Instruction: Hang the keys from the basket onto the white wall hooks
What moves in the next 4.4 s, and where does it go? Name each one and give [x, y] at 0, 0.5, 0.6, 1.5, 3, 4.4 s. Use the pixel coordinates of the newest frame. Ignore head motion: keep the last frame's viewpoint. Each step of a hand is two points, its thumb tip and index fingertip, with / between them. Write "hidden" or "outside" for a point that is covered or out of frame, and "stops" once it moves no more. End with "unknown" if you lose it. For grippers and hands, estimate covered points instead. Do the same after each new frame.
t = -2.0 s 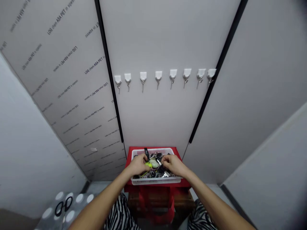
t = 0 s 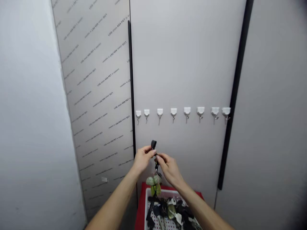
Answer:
key bunch with neon tag and black strap: [155, 174] [141, 146] [138, 146] [139, 151] stops
black car fob with leather strap: hidden hidden hidden [171, 209] [166, 209] [146, 143]
left hand: [157, 151]/[158, 149] [138, 121]/[138, 125] [138, 121]/[138, 124] [166, 216]/[166, 202] [164, 210]/[165, 196] [146, 121]/[145, 120]
right hand: [157, 157]/[153, 156] [143, 125]/[141, 129] [143, 124]/[141, 129] [178, 212]/[174, 205] [172, 208]/[167, 197] [148, 126]/[146, 126]

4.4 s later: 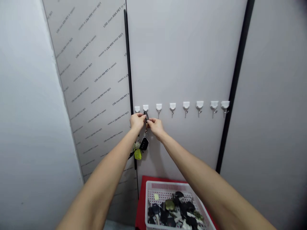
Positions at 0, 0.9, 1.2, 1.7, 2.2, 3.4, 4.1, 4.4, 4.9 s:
key ring with yellow-green striped charm: [170, 204] [171, 203] [172, 202] [166, 191] [164, 179] [158, 124] stops
left hand: [145, 116]/[144, 116] [171, 208]/[169, 197] [172, 206]/[171, 196] [164, 187]/[163, 184] [163, 174]/[162, 171] [156, 114]/[155, 113] [164, 201]/[167, 198] [159, 207]/[166, 206] [162, 200]/[164, 198]
right hand: [147, 121]/[145, 121] [179, 203]/[177, 197] [180, 204]/[177, 198] [178, 214]/[174, 204] [169, 195]/[166, 193] [160, 111]/[158, 112] [186, 201]/[182, 198] [185, 210]/[180, 204] [172, 217]/[169, 207]

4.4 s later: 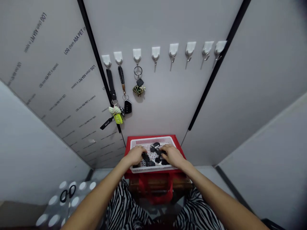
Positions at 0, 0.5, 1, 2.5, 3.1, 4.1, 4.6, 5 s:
black-headed keys with silver clip: hidden [149, 153] [146, 150] [153, 103] [154, 84] [155, 87] stops
left hand: [141, 156]/[147, 154] [143, 151]/[146, 150] [148, 147]/[149, 143] [154, 86]/[155, 80] [152, 98]/[155, 92] [144, 152]/[147, 148] [142, 146]/[145, 146] [149, 149]/[150, 146]
right hand: [162, 154]/[158, 151] [151, 160]/[149, 155] [149, 147]/[148, 150] [156, 89]/[153, 92] [158, 78]/[157, 79] [159, 163]/[157, 157] [158, 155]/[156, 148] [165, 158]/[158, 153]

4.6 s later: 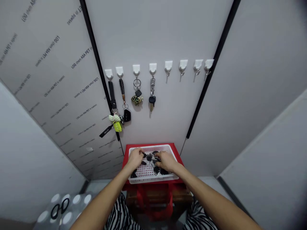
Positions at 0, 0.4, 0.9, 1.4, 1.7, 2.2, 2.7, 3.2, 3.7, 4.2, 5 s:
small black and silver key bunch: hidden [152, 161] [153, 150] [156, 126] [164, 103] [167, 85] [167, 90] stops
bunch of black-headed keys: hidden hidden hidden hidden hidden hidden hidden [159, 165] [164, 149] [168, 129] [169, 117]
left hand: [141, 155]/[144, 154] [148, 158]/[149, 155] [151, 147]/[154, 145] [159, 118]/[159, 113] [165, 91]/[164, 89] [165, 78]/[166, 74] unknown
right hand: [157, 164]/[155, 157] [164, 167]/[157, 162] [154, 147]/[152, 148] [163, 117]/[159, 117] [168, 92]/[167, 96] [171, 73]/[171, 76] [167, 150]/[164, 149] [165, 165]/[163, 165] [167, 146]/[167, 149] [172, 124]/[171, 126] [175, 112]/[173, 114]

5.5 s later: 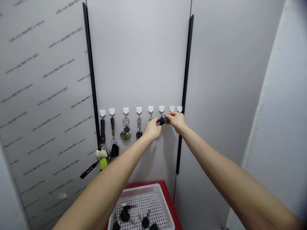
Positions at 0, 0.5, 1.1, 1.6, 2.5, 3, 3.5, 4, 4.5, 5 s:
bunch of black-headed keys: [149, 224] [149, 224] [144, 222] [146, 202] [153, 185] [161, 166] [174, 123] stops
bunch of black-headed keys: [125, 214] [125, 214] [128, 212] [129, 211] [134, 214] [134, 214] [134, 214] [134, 214] [131, 212] [139, 210]
left hand: [160, 127]/[163, 120] [151, 168]/[153, 160] [128, 210]/[134, 205] [129, 209]/[134, 204] [153, 180]/[152, 182] [163, 161]/[162, 163] [169, 129]/[170, 127] [151, 159]/[152, 157] [126, 214]/[130, 211] [135, 204]/[137, 204]
right hand: [165, 115]/[164, 116] [166, 141]/[166, 135] outside/[149, 228] [150, 200]/[151, 200] [154, 174]/[156, 174] [164, 164]/[162, 164] [177, 116]/[174, 119] unknown

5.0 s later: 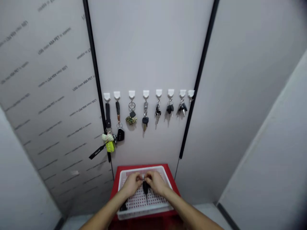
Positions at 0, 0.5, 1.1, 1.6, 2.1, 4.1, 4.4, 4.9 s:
key bunch with neon tag and black strap: [109, 138] [109, 138] [109, 138] [109, 138] [109, 138] [105, 103] [119, 136] [114, 138]
black car fob with leather strap: [120, 130] [120, 130] [120, 130] [120, 130] [120, 130] [120, 130] [120, 130] [117, 111]
black-headed keys with silver clip: [145, 119] [145, 119] [145, 119] [145, 119] [145, 119] [146, 85] [146, 139] [144, 175]
bunch of black-headed keys: [145, 187] [165, 153] [176, 138] [194, 104] [192, 107] stops
left hand: [141, 182]/[143, 182] [161, 150]/[163, 150] [171, 135]/[173, 135] [171, 129]/[173, 128] [152, 140]/[152, 136] [108, 85]/[105, 79] [123, 120]/[123, 117] [117, 117]/[113, 115]
right hand: [147, 179]/[144, 181] [165, 147]/[165, 149] [179, 131]/[178, 133] [197, 100]/[197, 101] unknown

